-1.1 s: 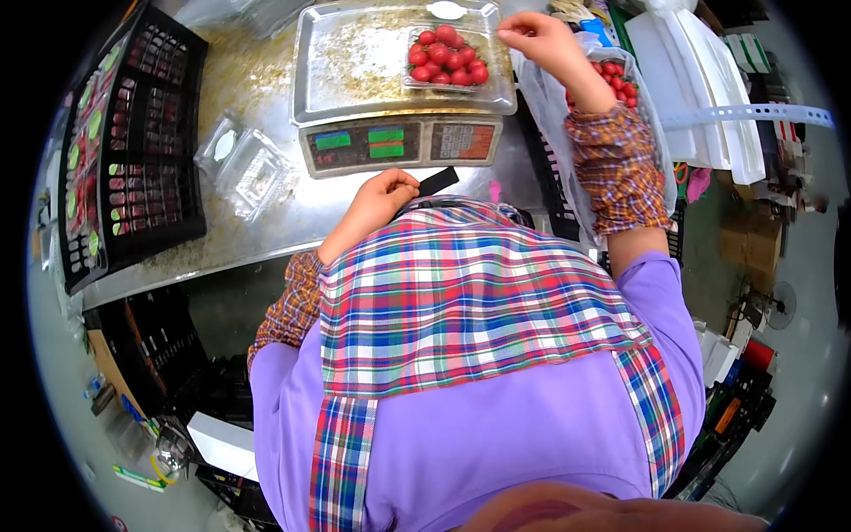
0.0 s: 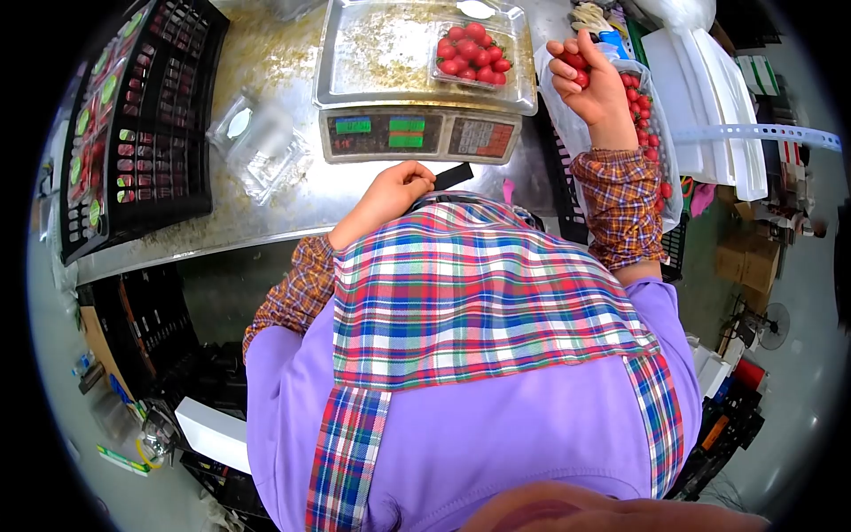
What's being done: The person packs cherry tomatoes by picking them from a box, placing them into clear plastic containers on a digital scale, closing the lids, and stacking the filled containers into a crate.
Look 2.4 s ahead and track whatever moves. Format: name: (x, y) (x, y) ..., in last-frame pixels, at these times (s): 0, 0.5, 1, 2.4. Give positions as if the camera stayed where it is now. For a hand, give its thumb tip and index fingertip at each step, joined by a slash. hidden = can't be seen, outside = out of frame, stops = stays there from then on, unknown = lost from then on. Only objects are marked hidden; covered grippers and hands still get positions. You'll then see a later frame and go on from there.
small handful of red cherry tomatoes: (576, 68) (481, 33) (511, 34) (519, 61)
left hand: (426, 183)/(431, 181) (431, 122)/(435, 113) (445, 37)/(446, 29) (517, 62)/(516, 54)
right hand: (588, 33)/(571, 45) (478, 43)/(484, 30) (510, 40)/(515, 26) (515, 86)/(520, 76)

